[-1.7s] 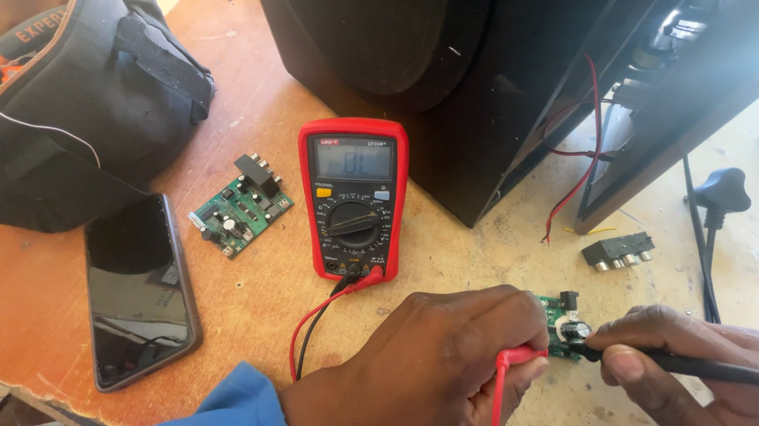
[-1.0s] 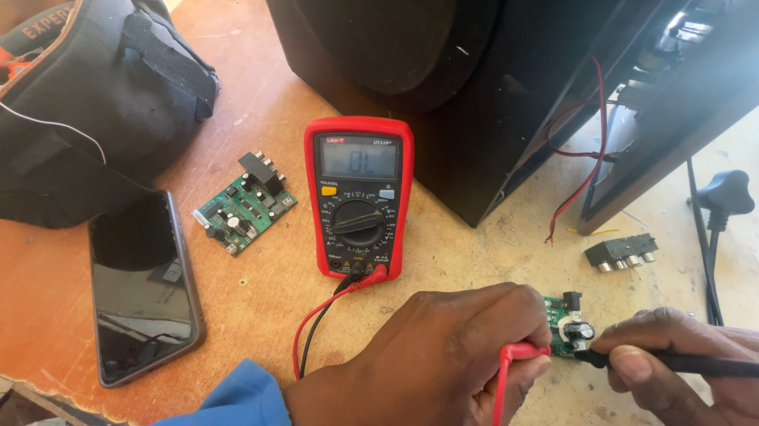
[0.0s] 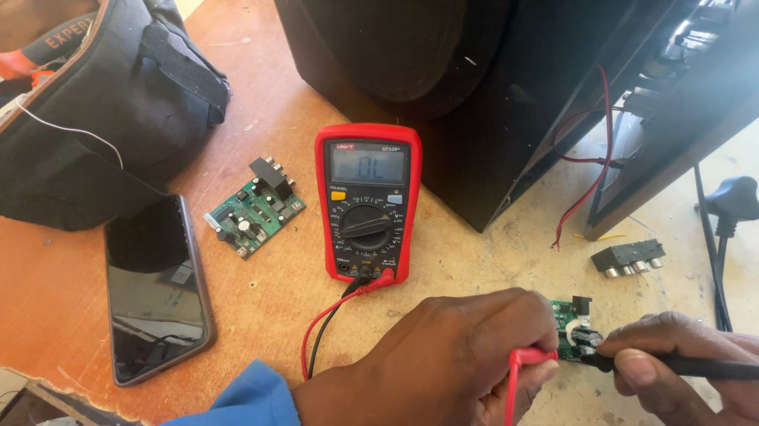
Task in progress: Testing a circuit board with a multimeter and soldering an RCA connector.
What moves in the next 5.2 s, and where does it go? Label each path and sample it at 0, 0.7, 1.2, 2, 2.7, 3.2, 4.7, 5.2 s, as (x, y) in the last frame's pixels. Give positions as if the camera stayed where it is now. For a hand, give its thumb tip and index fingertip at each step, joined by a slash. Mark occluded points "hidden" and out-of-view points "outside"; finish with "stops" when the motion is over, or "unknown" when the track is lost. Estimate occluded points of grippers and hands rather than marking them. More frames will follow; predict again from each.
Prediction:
red multimeter probe: (534, 356) (481, 295) (484, 297) (493, 303) (493, 325) (494, 324) (500, 346) (533, 360)
black multimeter probe: (671, 366) (665, 362) (625, 351) (621, 347) (646, 369) (644, 367) (686, 367) (684, 365)
left hand: (548, 368)/(535, 352) (511, 299)/(493, 302) (504, 300)/(486, 302) (513, 306)/(495, 306) (504, 325)/(494, 329) (508, 326)/(497, 329) (535, 341)/(515, 346) (564, 368)/(545, 349)
right hand: (620, 349)/(599, 353) (638, 357)/(616, 337) (603, 356)/(576, 311) (601, 354)/(569, 309) (625, 376)/(590, 343) (619, 367)/(587, 345) (655, 347)/(632, 350) (650, 350)/(624, 348)

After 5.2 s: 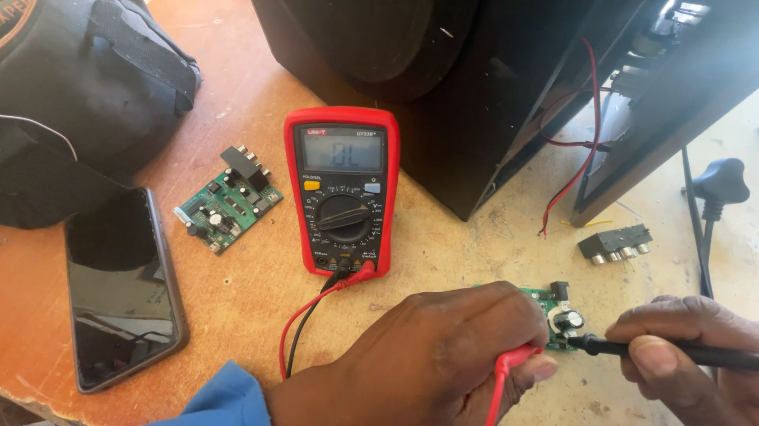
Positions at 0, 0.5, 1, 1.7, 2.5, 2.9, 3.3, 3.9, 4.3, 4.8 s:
red multimeter probe: (518, 356) (516, 353) (514, 349) (514, 348) (513, 346) (521, 375) (525, 383) (485, 329) (477, 317) (474, 326)
black multimeter probe: (670, 353) (669, 353) (671, 353) (677, 351) (677, 353) (684, 355) (680, 352) (657, 315) (624, 328) (658, 301)
green circuit board: (553, 315) (553, 315) (553, 315) (553, 315) (553, 315) (553, 315) (553, 315) (553, 315) (526, 325) (553, 332)
left hand: (550, 365)/(531, 345) (546, 361)/(522, 349) (543, 359)/(521, 347) (542, 353)/(518, 348) (543, 355)/(518, 346) (558, 378)/(543, 357) (561, 389)/(553, 362) (526, 310)/(530, 303) (493, 293)/(520, 294) (517, 322)/(520, 292)
right hand: (637, 339)/(611, 337) (632, 340)/(605, 336) (634, 340)/(609, 336) (644, 332)/(620, 333) (631, 340)/(613, 344) (634, 337)/(619, 349) (631, 332)/(617, 341) (616, 318)/(587, 292) (559, 346)/(565, 319) (597, 334)/(611, 315)

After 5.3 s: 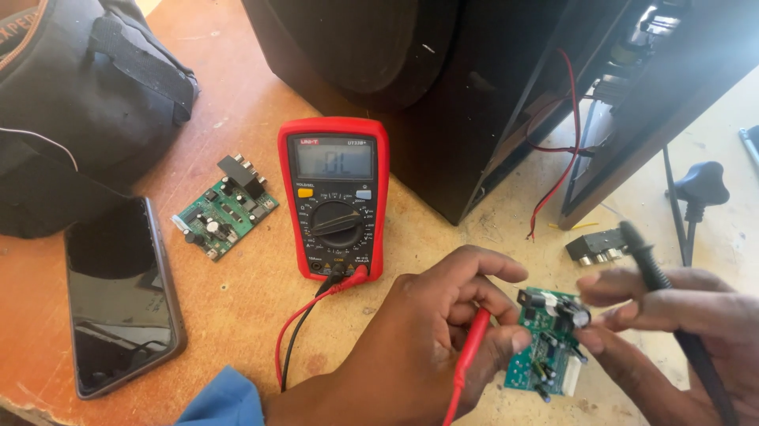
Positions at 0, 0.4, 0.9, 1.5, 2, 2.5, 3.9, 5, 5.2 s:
red multimeter probe: (474, 338) (464, 319) (461, 330) (443, 314) (438, 307) (446, 313) (474, 342) (493, 368) (493, 366)
black multimeter probe: (664, 296) (650, 291) (637, 307) (637, 296) (636, 294) (641, 297) (651, 301) (622, 389) (625, 392)
green circuit board: (548, 343) (538, 311) (549, 338) (549, 309) (548, 305) (550, 303) (537, 313) (549, 313) (549, 313)
left hand: (527, 335)/(524, 283) (515, 311)/(509, 263) (539, 323)/(524, 305) (520, 291)/(504, 280) (516, 289)/(502, 283) (527, 301)/(504, 289) (506, 329)/(522, 299) (533, 356)/(521, 353) (533, 355)/(521, 356)
right hand: (586, 334)/(625, 296) (573, 366)/(626, 287) (588, 343)/(612, 309) (598, 347)/(620, 295) (596, 338)/(615, 290) (579, 329)/(609, 291) (599, 297)/(596, 285) (588, 374)/(584, 372) (585, 371)/(584, 373)

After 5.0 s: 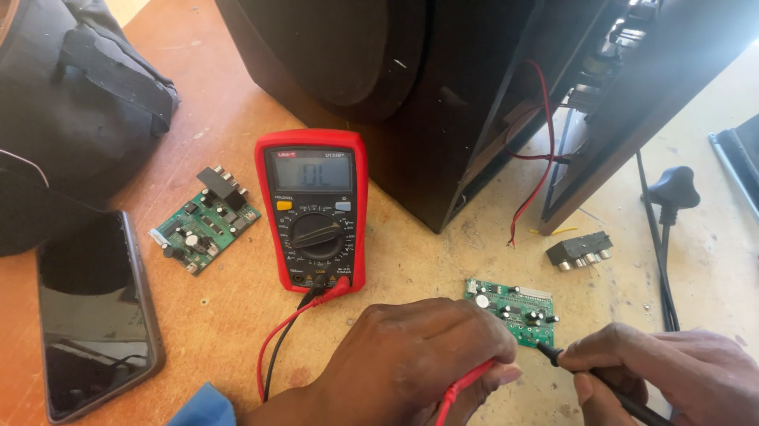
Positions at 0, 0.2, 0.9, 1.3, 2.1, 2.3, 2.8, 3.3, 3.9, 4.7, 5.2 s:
red multimeter probe: (474, 375) (475, 373) (494, 348) (503, 321) (511, 246) stops
black multimeter probe: (605, 389) (608, 393) (581, 351) (552, 318) (620, 385) stops
black RCA connector block: (580, 251) (580, 251) (580, 251) (580, 251) (546, 310) (549, 319) (559, 327) (565, 334) (573, 349) (563, 352) (561, 348)
left hand: (512, 362)/(502, 359) (513, 361)/(501, 362) (502, 324)/(541, 302) (470, 295)/(503, 291) (562, 317)/(564, 282) (562, 317)/(569, 292) (568, 324)/(537, 269) (569, 326)/(539, 291) (562, 319)/(556, 299) (573, 358)/(566, 298) (560, 364)/(560, 324)
right hand: (572, 376)/(568, 374) (568, 373)/(567, 375) (544, 357)/(552, 318) (583, 279)/(588, 205) (556, 358)/(564, 305) (549, 371)/(568, 325) (558, 384)/(568, 286) (565, 401)/(575, 299) (566, 418)/(597, 304) (584, 348)/(565, 324) (600, 339)/(569, 327)

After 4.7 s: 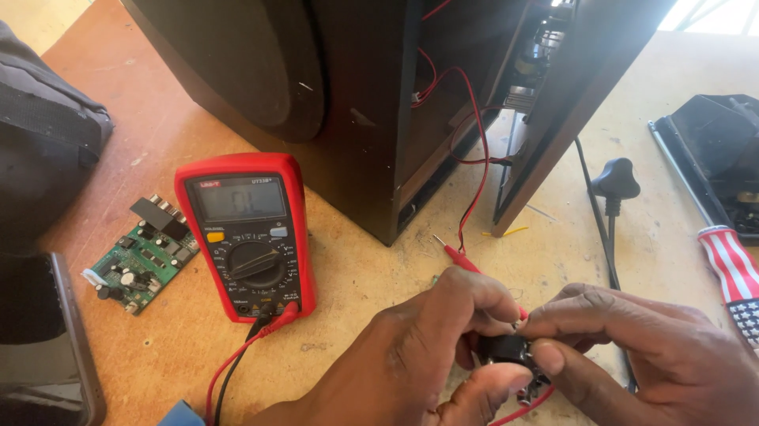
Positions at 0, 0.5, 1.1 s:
left hand: (515, 371)/(510, 307) (508, 376)/(504, 334) (520, 328)/(491, 296)
right hand: (536, 351)/(519, 328) (550, 342)/(522, 331) (533, 341)/(530, 314)

